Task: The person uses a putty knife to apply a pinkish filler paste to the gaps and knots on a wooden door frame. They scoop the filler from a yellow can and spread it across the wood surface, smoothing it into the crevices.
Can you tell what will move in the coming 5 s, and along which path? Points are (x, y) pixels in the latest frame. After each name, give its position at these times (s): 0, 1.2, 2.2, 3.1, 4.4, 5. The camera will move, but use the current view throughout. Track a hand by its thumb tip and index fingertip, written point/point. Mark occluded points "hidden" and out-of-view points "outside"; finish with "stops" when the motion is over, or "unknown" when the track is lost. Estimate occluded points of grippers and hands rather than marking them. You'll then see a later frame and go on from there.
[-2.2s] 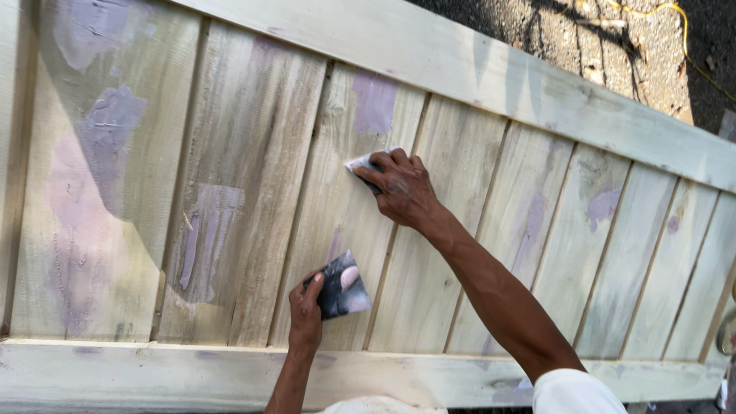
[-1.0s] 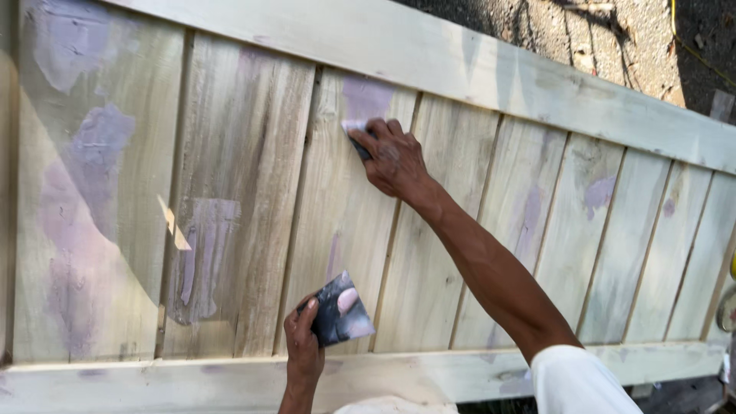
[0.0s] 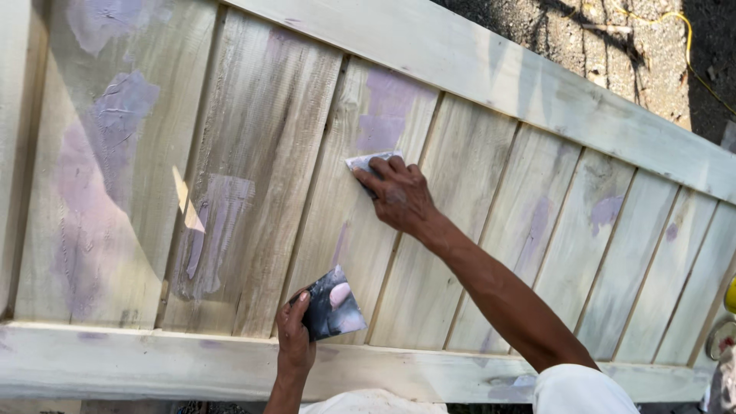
small metal putty scraper: (373, 168) (344, 282) outside (359, 118) (161, 394) outside
wide dark scraper with pink filler: (330, 306) (304, 312) outside outside outside outside
left hand: (308, 299)/(319, 291) (271, 317)/(279, 295) outside outside outside outside
right hand: (373, 185)/(356, 165) (361, 288)/(351, 269) outside (378, 133)/(348, 127) (212, 390)/outside outside

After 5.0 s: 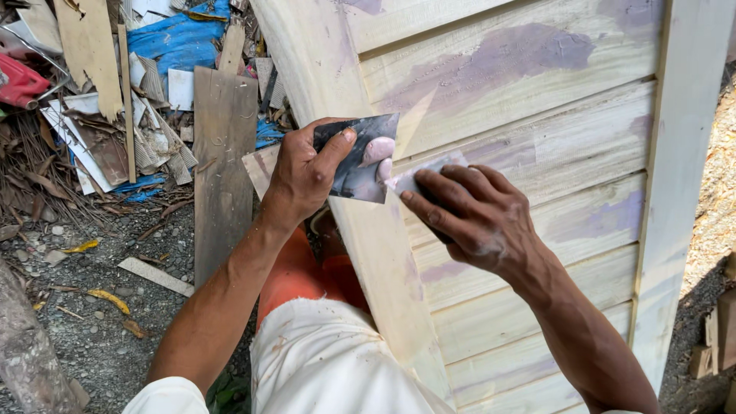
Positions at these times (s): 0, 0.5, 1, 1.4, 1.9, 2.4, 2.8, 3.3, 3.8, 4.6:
small metal putty scraper: (429, 184) (416, 184) (380, 102) (405, 134) (372, 84) (422, 149) (446, 189) (422, 162) (422, 172) (448, 207)
wide dark scraper with pink filler: (359, 158) (332, 132) (258, 192) (267, 188) (270, 203) (288, 204) (283, 212) (302, 243) (310, 254) (309, 270)
left hand: (349, 137)/(359, 136) (303, 124)/(319, 110) (227, 187)/(226, 184) (237, 181)/(248, 183) (240, 194)/(251, 196) (272, 204)/(266, 194) (256, 203)/(268, 197) (277, 232)/(281, 225) (281, 244)/(284, 233) (284, 259)/(291, 248)
right hand: (425, 213)/(404, 195) (422, 204)/(400, 187) (396, 108)/(368, 96) (411, 153)/(383, 139) (391, 88)/(367, 80) (419, 177)/(399, 157) (440, 210)/(425, 192) (421, 186)/(404, 167) (425, 187)/(409, 172) (441, 229)/(427, 218)

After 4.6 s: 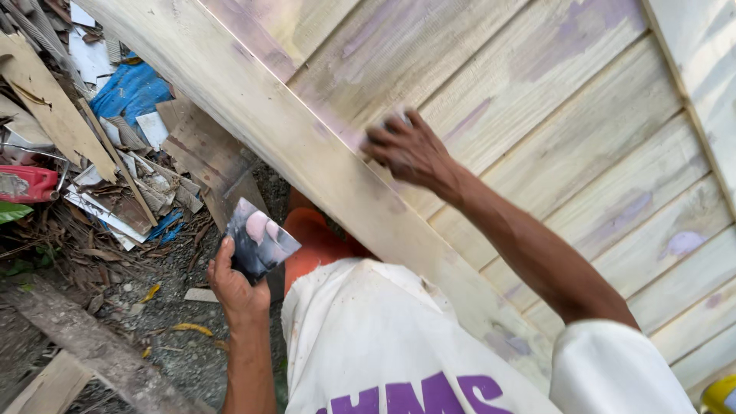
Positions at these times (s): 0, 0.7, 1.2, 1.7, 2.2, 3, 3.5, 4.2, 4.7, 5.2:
small metal putty scraper: (385, 130) (314, 90) (381, 136) (419, 210) (427, 232) (393, 148) (439, 191) (408, 170) (380, 133) (472, 226)
wide dark scraper with pink filler: (258, 240) (261, 242) (278, 240) (360, 206) (347, 207) (293, 233) (304, 238) (310, 257) (287, 256) (326, 248)
left hand: (224, 237)/(233, 226) (226, 244)/(235, 231) (248, 237)/(253, 224) (341, 202)/(341, 195) (323, 209)/(334, 203) (294, 246)/(266, 240) (294, 245)/(288, 242) (286, 260)/(287, 239) (257, 260)/(274, 240) (305, 248)/(309, 240)
right hand: (389, 156)/(368, 150) (312, 88)/(331, 93) (389, 161)/(375, 153) (434, 234)/(410, 215) (424, 253)/(404, 243) (395, 174)/(374, 161) (441, 222)/(420, 207) (417, 199)/(403, 187) (389, 138)/(368, 134) (486, 243)/(462, 231)

